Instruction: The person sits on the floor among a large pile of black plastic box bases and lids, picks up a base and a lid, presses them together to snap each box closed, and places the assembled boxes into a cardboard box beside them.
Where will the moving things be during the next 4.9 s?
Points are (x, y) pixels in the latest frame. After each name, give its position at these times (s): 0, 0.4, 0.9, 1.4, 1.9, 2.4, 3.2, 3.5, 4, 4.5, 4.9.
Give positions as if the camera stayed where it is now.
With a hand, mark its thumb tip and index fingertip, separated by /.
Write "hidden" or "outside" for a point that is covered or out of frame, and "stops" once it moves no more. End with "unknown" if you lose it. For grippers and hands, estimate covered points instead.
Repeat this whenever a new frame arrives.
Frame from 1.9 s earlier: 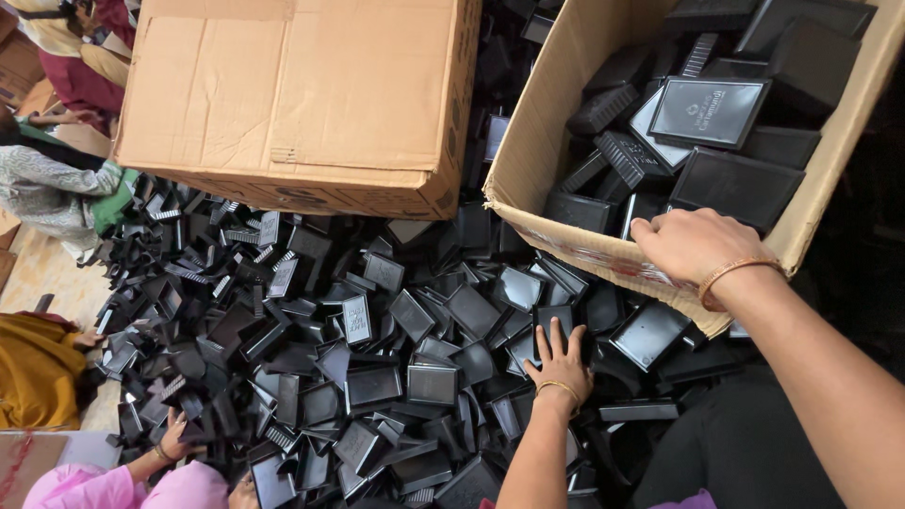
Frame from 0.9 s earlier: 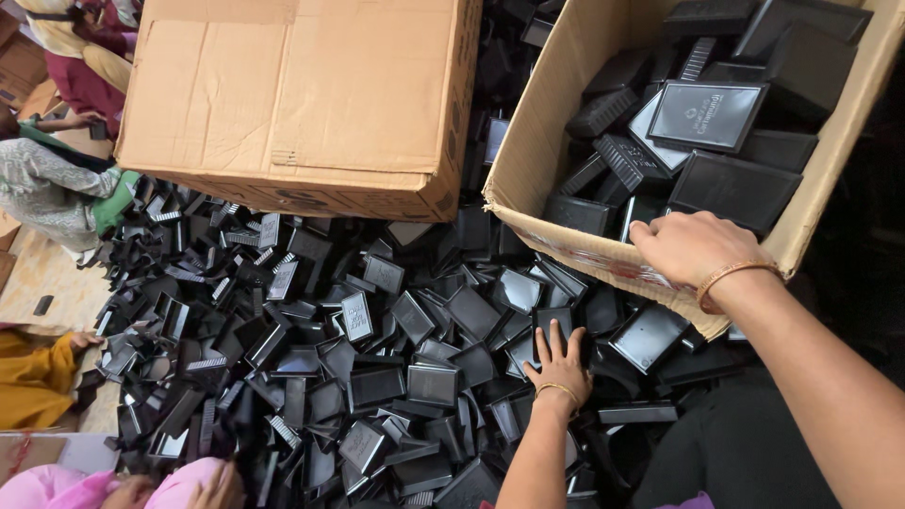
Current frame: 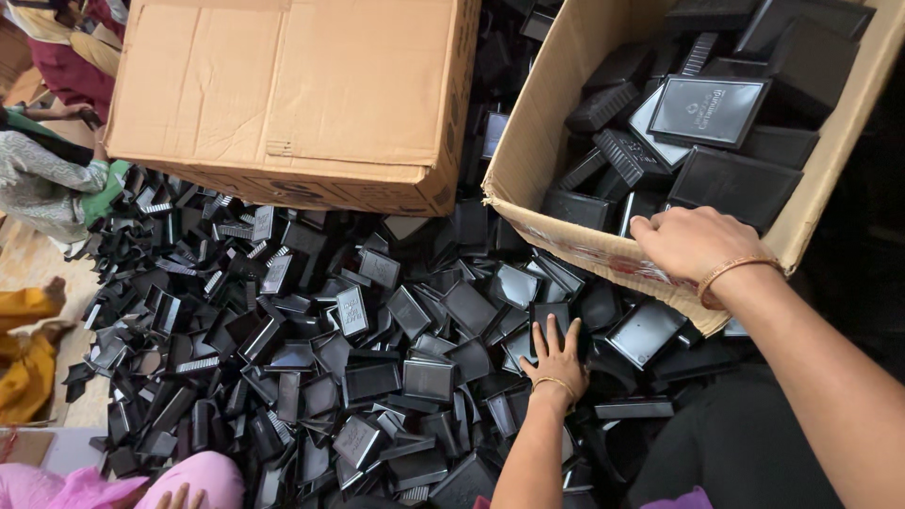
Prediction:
open cardboard box: (690, 147) (695, 146) (691, 132) (733, 102) (700, 144) (688, 175) (698, 176) (680, 165) (687, 143) (664, 149) (661, 142)
left hand: (584, 371)/(577, 320) (587, 371)/(579, 321) (595, 387)/(581, 332) (554, 411)/(570, 374) (414, 246)/(413, 218) (450, 349)/(454, 339) (424, 314)/(398, 295) (487, 371)/(483, 365) (463, 263)/(439, 250) (493, 373)/(487, 362) (395, 355)/(372, 327)
right hand: (646, 222)/(652, 246) (649, 222)/(657, 238) (582, 223)/(594, 220) (531, 220)/(562, 203) (531, 209)/(559, 196) (536, 206)/(575, 207) (547, 203)/(588, 206) (538, 204)/(592, 211) (523, 201)/(579, 207) (518, 201)/(569, 187) (515, 199)/(566, 189)

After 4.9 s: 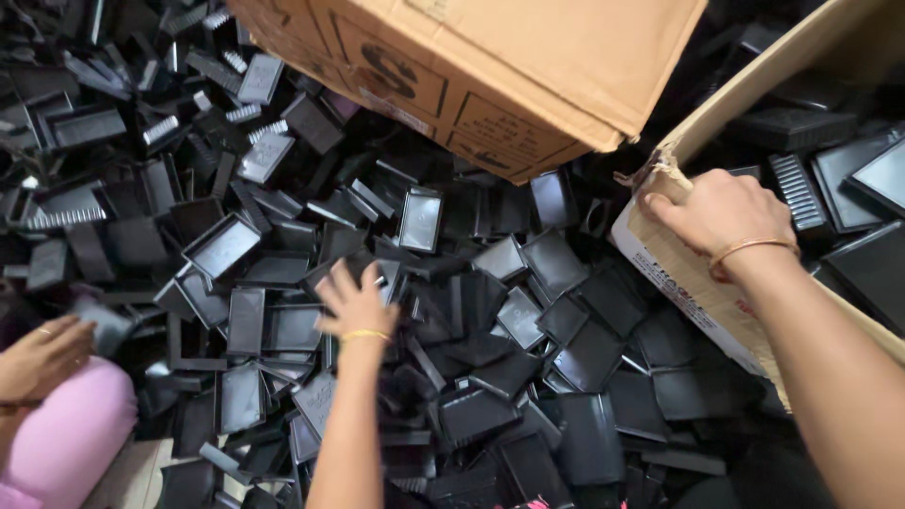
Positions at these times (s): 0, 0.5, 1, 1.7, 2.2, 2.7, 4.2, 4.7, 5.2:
open cardboard box: (778, 198) (849, 202) (822, 283) stops
black plastic box base: hidden hidden (486, 359) (471, 430) (473, 434) (472, 438) hidden hidden hidden
black plastic box lid: hidden hidden hidden (621, 391) (516, 415) (493, 425) hidden hidden hidden
black plastic box base: hidden hidden hidden hidden hidden (480, 368) (477, 366) (463, 405) (473, 414)
black plastic box lid: hidden hidden hidden hidden hidden (583, 374) (583, 374) (582, 376) (493, 411)
left hand: (402, 313)/(384, 272) (337, 340)/(346, 310) (465, 401)/(453, 355) (416, 427)/(459, 378) (422, 389)/(458, 375) (438, 396)/(471, 373) (510, 389)/(506, 381) (421, 380)/(461, 357) (443, 379)/(480, 361)
right hand: (644, 202)/(696, 214) (633, 198)/(676, 178) (608, 367)/(632, 308) (594, 412)/(641, 390) (519, 467)/(547, 403) (480, 494)/(509, 433) (629, 387)/(622, 353) (574, 400)/(606, 346) (496, 471)/(520, 410)

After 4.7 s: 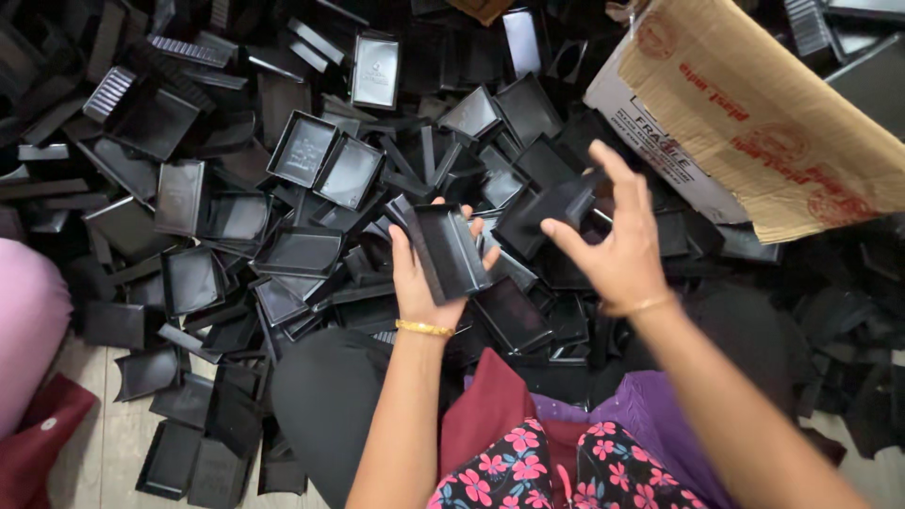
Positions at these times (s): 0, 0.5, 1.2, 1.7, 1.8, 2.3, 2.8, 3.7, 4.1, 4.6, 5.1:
black plastic box base: (443, 252) (453, 263) (459, 279) hidden hidden hidden hidden hidden hidden hidden hidden
black plastic box lid: (563, 206) (474, 251) (464, 298) hidden hidden hidden hidden hidden hidden hidden hidden
black plastic box base: hidden hidden hidden hidden (449, 243) (449, 242) (466, 296) (478, 294) (475, 298) (477, 285) (710, 96)
black plastic box lid: hidden hidden hidden hidden hidden (563, 211) (552, 267) (495, 284) (492, 290) (481, 300) (710, 96)
left hand: (398, 229)/(438, 205) (420, 230)/(456, 211) (399, 230)/(432, 249) (477, 245)/(468, 235) (450, 249)/(431, 226) (417, 239)/(403, 205) (419, 240)/(466, 228) (454, 245)/(484, 229) (451, 241)/(484, 239) (419, 243)/(444, 258) (369, 182)/(358, 170)
right hand: (553, 233)/(589, 172) (480, 303)/(501, 249) (491, 311)/(509, 286) (557, 232)/(529, 184) (556, 237)/(512, 187) (604, 228)/(599, 197) (594, 248)/(585, 226) (489, 306)/(502, 255) (484, 309)/(492, 265) (490, 321)/(486, 293) (737, 138)/(710, 137)

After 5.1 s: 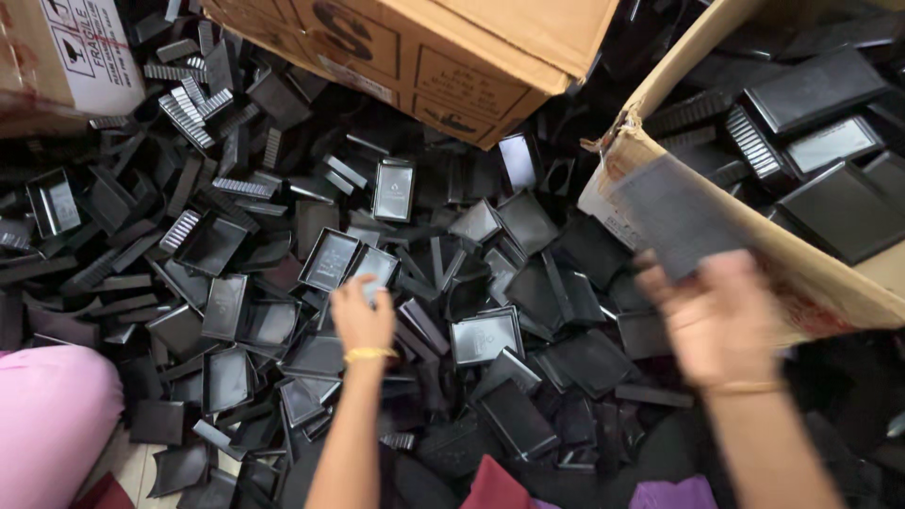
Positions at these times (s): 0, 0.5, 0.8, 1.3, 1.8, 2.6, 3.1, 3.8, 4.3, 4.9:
black plastic box base: (679, 215) (838, 117) (838, 117) (838, 117) (838, 117) (838, 117) (838, 117) (838, 117) (838, 117) hidden
black plastic box lid: (679, 215) (838, 117) (838, 117) (838, 117) (838, 117) (838, 117) (838, 117) (838, 117) (838, 117) hidden
black plastic box base: (372, 270) (370, 251) (482, 329) (466, 372) (484, 392) (486, 393) (485, 386) (504, 402) (493, 399) (836, 120)
black plastic box lid: hidden hidden hidden (578, 359) (515, 348) (502, 388) (499, 380) (514, 401) (492, 415) (836, 120)
left hand: (383, 287)/(375, 276) (381, 282)/(361, 280) (472, 348)/(450, 328) (413, 330)/(454, 312) (446, 331)/(478, 328) (460, 341)/(499, 329) (452, 340)/(487, 330) (476, 345)/(510, 356) (451, 340)/(467, 355) (474, 362)/(472, 348)
right hand: (704, 257)/(682, 253) (590, 343)/(571, 336) (537, 365)/(536, 338) (591, 381)/(602, 354) (540, 376)/(544, 339) (491, 424)/(502, 387) (488, 412)/(498, 381) (513, 418)/(501, 420) (503, 441)/(524, 424) (569, 385)/(518, 341)

